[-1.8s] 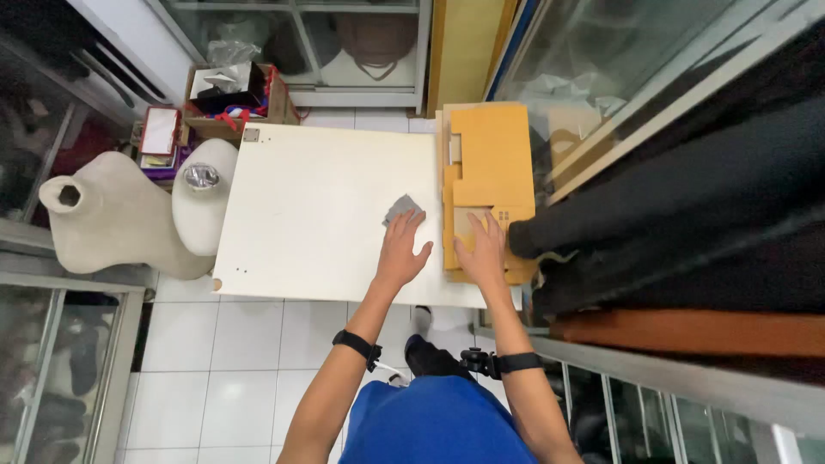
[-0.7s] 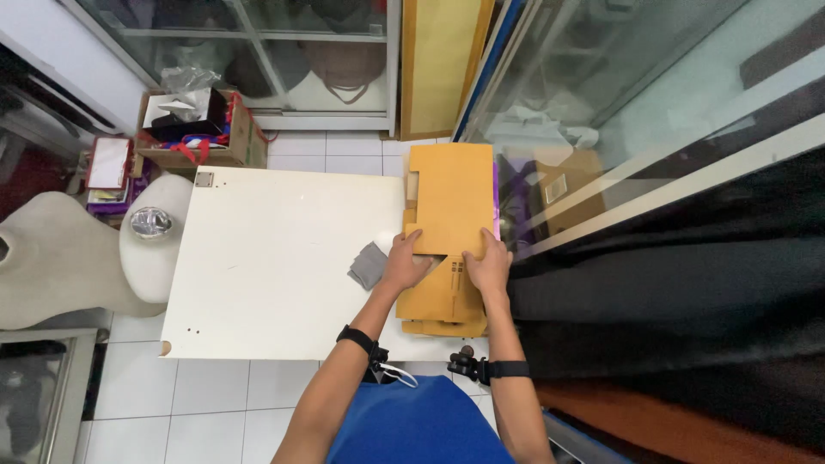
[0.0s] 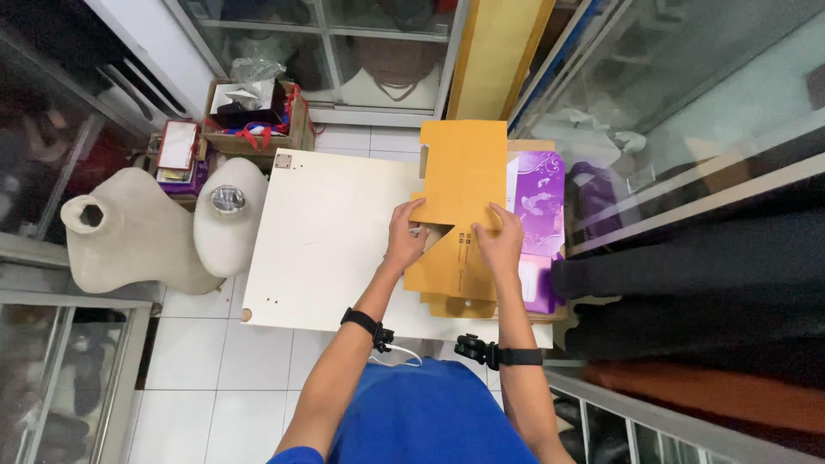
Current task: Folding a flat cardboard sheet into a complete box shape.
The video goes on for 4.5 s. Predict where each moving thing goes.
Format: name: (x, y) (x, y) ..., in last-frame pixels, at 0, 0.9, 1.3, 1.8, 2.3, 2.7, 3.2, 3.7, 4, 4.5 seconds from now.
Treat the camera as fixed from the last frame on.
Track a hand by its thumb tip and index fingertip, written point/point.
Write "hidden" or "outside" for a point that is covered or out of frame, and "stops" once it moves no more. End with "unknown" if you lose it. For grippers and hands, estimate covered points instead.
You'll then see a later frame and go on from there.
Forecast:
yellow flat cardboard box: (460, 217) (309, 156) (292, 195) (337, 214) (341, 215) (350, 221) stops
small grey cloth: (424, 250) (424, 250) (424, 250) (424, 250) (424, 250) (424, 250) (424, 250) (413, 255) (418, 255) (383, 230)
left hand: (425, 230)/(424, 199) (280, 202)/(252, 164) (270, 218)/(250, 183) (300, 247)/(304, 231) (305, 249)/(307, 240) (317, 263)/(319, 253) (320, 273)/(315, 256) (352, 253)/(338, 215) (360, 261)/(348, 219) (350, 227)/(346, 207)
right hand: (475, 225)/(492, 204) (345, 200)/(357, 180) (327, 222)/(341, 194) (367, 223)/(381, 203) (370, 224)/(382, 205) (372, 247)/(385, 224) (387, 276)/(399, 253) (395, 274)/(405, 250) (402, 268)/(420, 247) (373, 228)/(381, 218)

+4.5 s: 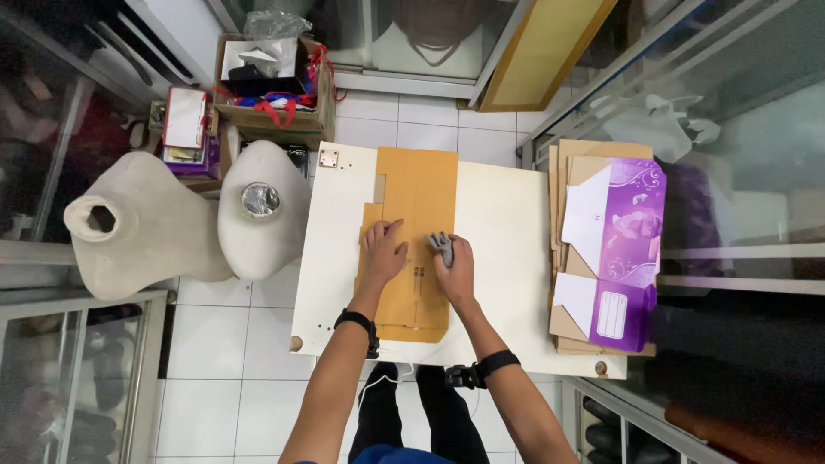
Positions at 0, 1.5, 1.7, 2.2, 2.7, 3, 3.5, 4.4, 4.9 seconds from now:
small grey cloth: (442, 247) (405, 129) (405, 129) (416, 218) (421, 225) (428, 166) (432, 151) (441, 245) (461, 182)
left hand: (405, 246)/(399, 221) (399, 229)/(395, 209) (399, 230)/(395, 210) (399, 231)/(396, 210) (401, 233)/(398, 210) (403, 233)/(398, 211) (404, 231)/(398, 208) (408, 283)/(380, 209) (412, 284)/(381, 210)
right hand: (440, 254)/(448, 241) (408, 147)/(413, 129) (410, 150)/(413, 130) (416, 243)/(420, 218) (420, 245)/(432, 220) (425, 183)/(436, 160) (428, 168)/(438, 145) (422, 255)/(441, 229) (424, 186)/(443, 163)

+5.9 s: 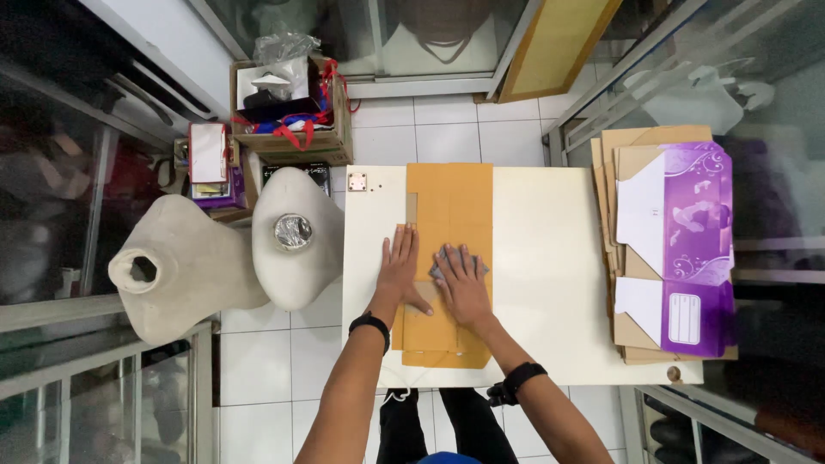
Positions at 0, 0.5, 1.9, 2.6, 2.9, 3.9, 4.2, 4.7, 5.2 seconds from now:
yellow flat cardboard box: (446, 264) (447, 260) (451, 259) (449, 258) (451, 256) (456, 260) (461, 271) (457, 279) (452, 290)
small grey cloth: (458, 268) (439, 167) (441, 284) (427, 236) (416, 223) (423, 226) (449, 258) (445, 229) (445, 244)
left hand: (429, 314)/(412, 232) (415, 316)/(414, 231) (420, 317)/(393, 238) (410, 318)/(392, 236) (412, 315)/(393, 236) (421, 314)/(395, 235) (421, 317)/(394, 238) (427, 312)/(395, 236) (437, 301)/(412, 221)
right hand: (439, 280)/(438, 254) (421, 174)/(427, 149) (411, 245)/(418, 224) (429, 256)/(431, 219) (404, 237)/(406, 212) (412, 239)/(414, 217) (436, 272)/(438, 247) (432, 236)/(443, 208) (424, 259)/(441, 223)

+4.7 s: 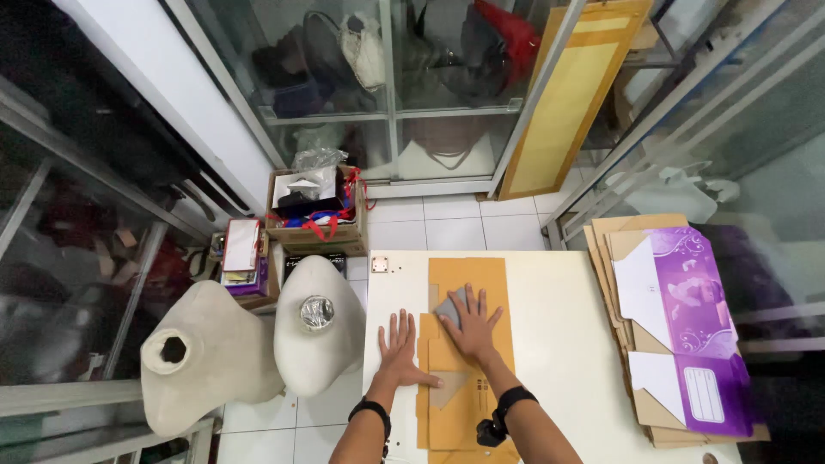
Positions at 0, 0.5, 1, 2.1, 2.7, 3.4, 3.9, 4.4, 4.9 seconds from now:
small grey cloth: (455, 308) (455, 322) (444, 274) (441, 277) (453, 308) (447, 307) (441, 267) (458, 323) (451, 302)
left hand: (440, 391)/(408, 315) (449, 380)/(424, 301) (448, 379)/(426, 297) (445, 380)/(420, 296) (450, 379)/(429, 304) (455, 380)/(425, 302) (444, 368)/(422, 299) (443, 344)/(427, 300) (457, 379)/(427, 303)
right hand: (443, 314)/(453, 289) (436, 337)/(450, 303) (430, 283)/(430, 260) (428, 285)/(426, 263) (435, 314)/(434, 291) (435, 318)/(435, 294) (425, 271)/(426, 250) (443, 333)/(444, 308) (436, 311)/(436, 287)

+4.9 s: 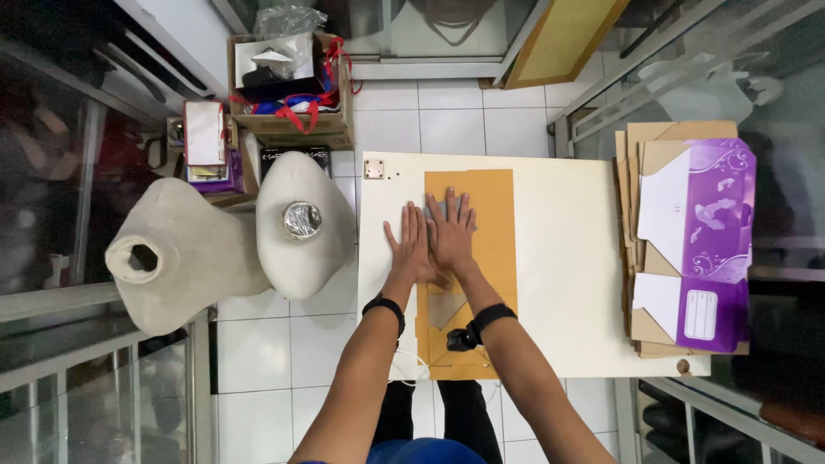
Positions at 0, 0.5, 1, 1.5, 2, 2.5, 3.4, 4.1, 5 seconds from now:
yellow flat cardboard box: (469, 272) (472, 267) (471, 269) (472, 270) (476, 271) (476, 255) (467, 210) (451, 195) (431, 203)
small grey cloth: (446, 210) (443, 210) (445, 203) (489, 166) (503, 261) (502, 263) (494, 297) (497, 292) (529, 273)
left hand: (449, 290)/(418, 210) (451, 288)/(415, 207) (449, 290)/(418, 210) (452, 287)/(428, 208) (453, 285)/(427, 208) (451, 261)/(424, 213) (444, 312)/(427, 232) (447, 309)/(425, 231) (458, 289)/(437, 250)
right hand: (429, 219)/(430, 193) (427, 222)/(425, 196) (426, 215)/(425, 187) (476, 169)/(480, 147) (493, 268)/(501, 242) (487, 269)/(495, 244) (476, 307)/(483, 280) (474, 281)/(508, 260) (519, 258)/(533, 259)

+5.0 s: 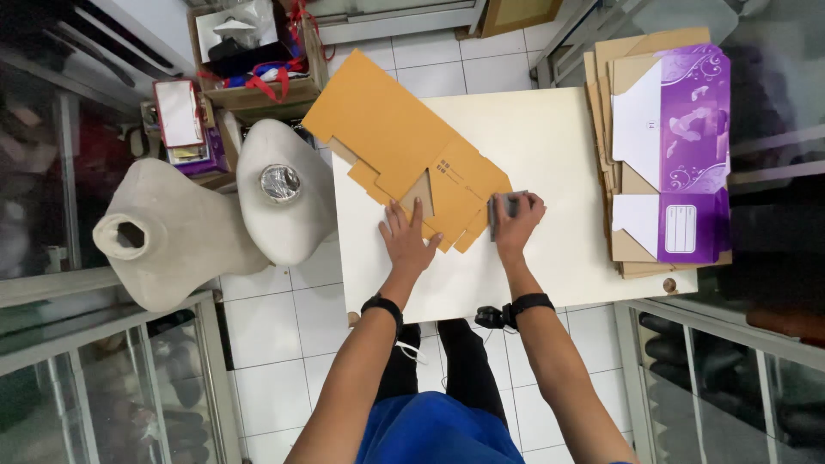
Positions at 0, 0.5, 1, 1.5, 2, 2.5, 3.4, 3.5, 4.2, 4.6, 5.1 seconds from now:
yellow flat cardboard box: (405, 152) (394, 198) (394, 202) (396, 206) (392, 205) (391, 210) (421, 205) (421, 205) (421, 198) stops
small grey cloth: (507, 210) (512, 196) (498, 163) (499, 211) (480, 137) (498, 206) (495, 194) (479, 216) (471, 217) (452, 235) (441, 242)
left hand: (441, 234)/(416, 199) (458, 231)/(436, 199) (469, 227)/(435, 176) (471, 230)/(435, 178) (472, 219)/(431, 172) (472, 220)/(429, 172) (451, 240)/(422, 190) (452, 241)/(422, 191) (454, 229)/(419, 186) (419, 225)/(391, 191) (396, 209)/(388, 185)
right hand: (496, 197)/(510, 196) (492, 210)/(501, 186) (486, 180)/(493, 139) (499, 225)/(491, 193) (479, 146)/(475, 117) (492, 220)/(494, 188) (492, 205)/(499, 174) (475, 232)/(480, 199) (470, 230)/(474, 197) (451, 252)/(450, 218) (429, 258)/(425, 226)

